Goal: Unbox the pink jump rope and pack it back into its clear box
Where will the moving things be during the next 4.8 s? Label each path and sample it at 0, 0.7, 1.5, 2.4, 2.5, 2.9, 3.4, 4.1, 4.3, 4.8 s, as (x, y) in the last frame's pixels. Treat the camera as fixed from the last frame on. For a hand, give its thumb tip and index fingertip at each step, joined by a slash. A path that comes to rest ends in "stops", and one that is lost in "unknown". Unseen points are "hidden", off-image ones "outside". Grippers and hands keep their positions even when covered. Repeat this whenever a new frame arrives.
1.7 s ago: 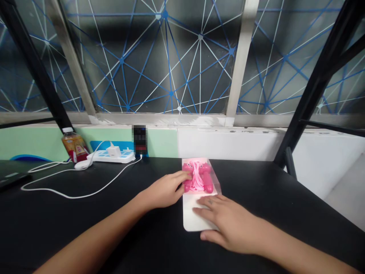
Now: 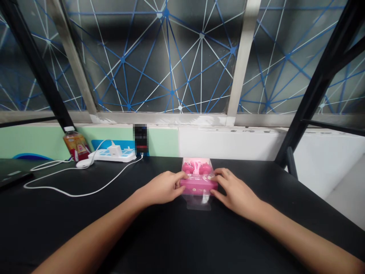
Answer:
pink jump rope: (197, 170) (198, 171) (198, 172) (198, 170) (198, 171) (198, 177) (198, 177) (201, 201) (200, 202) (201, 204)
clear plastic box: (198, 177) (199, 177) (199, 178) (198, 176) (198, 177) (200, 176) (199, 174) (197, 164) stops
white and pink cardboard insert: (198, 181) (199, 182) (198, 182) (198, 181) (198, 182) (198, 190) (198, 192) (200, 222) stops
left hand: (185, 187)/(189, 183) (187, 188)/(191, 184) (187, 187)/(191, 181) (186, 185)/(191, 181) (189, 183)/(192, 180) (189, 185)/(191, 181) (189, 185)/(191, 179) (187, 170)/(187, 167) (185, 169)/(188, 164) (192, 195)/(190, 189)
right hand: (215, 189)/(211, 182) (213, 193)/(213, 194) (215, 191)/(212, 194) (213, 196)/(205, 187) (212, 198)/(205, 191) (206, 214)/(205, 212) (209, 217)/(207, 217) outside (218, 246)/(211, 251) (211, 197)/(208, 187)

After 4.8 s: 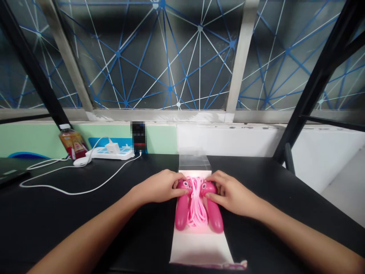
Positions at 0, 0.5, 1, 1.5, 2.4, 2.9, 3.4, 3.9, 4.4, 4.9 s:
pink jump rope: (197, 202) (197, 201) (197, 201) (199, 195) (198, 187) (200, 183) (196, 175) (196, 170) stops
clear plastic box: (194, 162) (194, 162) (194, 162) (194, 164) (196, 168) (199, 171) (197, 172) (197, 175) stops
white and pink cardboard insert: (198, 221) (198, 221) (198, 221) (201, 212) (200, 203) (201, 206) (197, 188) (197, 181) stops
left hand: (189, 192)/(187, 187) (187, 192)/(185, 185) (190, 191)/(185, 183) (182, 172)/(183, 170) (184, 182)/(190, 177) (184, 182)/(194, 175) (185, 184)/(192, 180) (186, 192)/(192, 177) (179, 187)/(184, 183) (181, 189)/(184, 185)
right hand: (208, 195)/(205, 184) (212, 191)/(208, 185) (206, 196)/(203, 187) (203, 217)/(188, 203) (201, 203)/(191, 192) (202, 273)/(188, 237) (211, 214)/(198, 202) (211, 187)/(207, 170) (215, 189)/(208, 181) (213, 191)/(210, 180)

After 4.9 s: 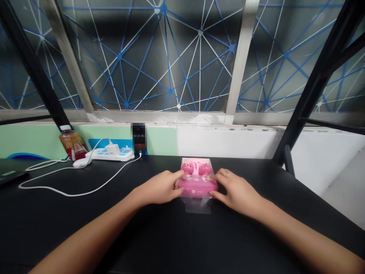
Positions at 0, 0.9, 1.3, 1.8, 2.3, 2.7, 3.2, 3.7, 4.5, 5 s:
pink jump rope: (196, 171) (196, 170) (196, 170) (196, 170) (195, 171) (196, 171) (197, 177) (198, 194) (200, 205) (201, 213)
clear plastic box: (197, 178) (196, 176) (197, 176) (196, 176) (196, 177) (198, 177) (198, 174) (198, 166) stops
white and pink cardboard insert: (197, 183) (196, 182) (196, 181) (196, 182) (196, 182) (197, 183) (197, 192) (198, 219) (200, 229) (202, 236)
left hand: (183, 190)/(186, 186) (185, 194)/(185, 186) (188, 188)/(184, 187) (184, 189)/(185, 188) (180, 189)/(187, 186) (187, 186)/(187, 186) (187, 187)/(185, 183) (188, 172)/(185, 173) (186, 169)/(184, 166) (189, 196)/(185, 189)
right hand: (214, 192)/(211, 181) (213, 189)/(205, 182) (213, 189)/(206, 189) (214, 190)/(206, 189) (213, 187)/(207, 183) (215, 186)/(208, 183) (211, 218)/(200, 214) (224, 273)/outside unknown

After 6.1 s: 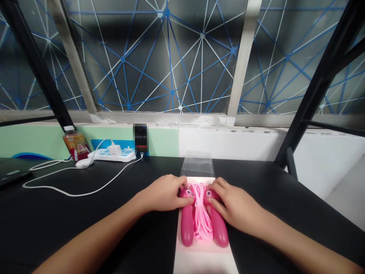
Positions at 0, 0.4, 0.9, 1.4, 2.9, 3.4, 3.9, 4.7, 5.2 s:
pink jump rope: (202, 212) (201, 210) (199, 202) (199, 201) (199, 178) (198, 172) stops
clear plastic box: (198, 167) (198, 167) (197, 167) (195, 169) (200, 178) stops
white and pink cardboard insert: (202, 234) (200, 232) (201, 221) (201, 219) (200, 191) (199, 184) stops
left hand: (192, 201)/(186, 193) (194, 198)/(191, 190) (181, 179)/(187, 170) (181, 184)/(188, 180) (190, 200)/(193, 185) (183, 188)/(187, 184) (184, 190)/(187, 187) (186, 191)/(188, 188) (189, 188)/(187, 188)
right hand: (211, 200)/(208, 193) (199, 242)/(185, 223) (202, 227)/(188, 214) (202, 221)/(189, 211) (214, 198)/(211, 177) (217, 192)/(213, 185) (217, 193)/(213, 184) (212, 200)/(209, 197) (213, 190)/(208, 190)

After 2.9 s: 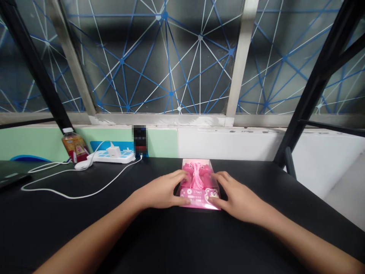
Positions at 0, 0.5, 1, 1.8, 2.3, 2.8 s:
white and pink cardboard insert: (199, 190) (198, 183) stops
left hand: (189, 198)/(191, 184) (182, 187)/(186, 183) (183, 189)/(186, 186) (185, 190)/(187, 187) (187, 187)/(186, 187) (182, 190)/(187, 186)
right hand: (213, 196)/(209, 176) (215, 190)/(211, 184) (215, 192)/(211, 183) (210, 199)/(207, 196) (211, 189)/(206, 189) (215, 187)/(207, 183)

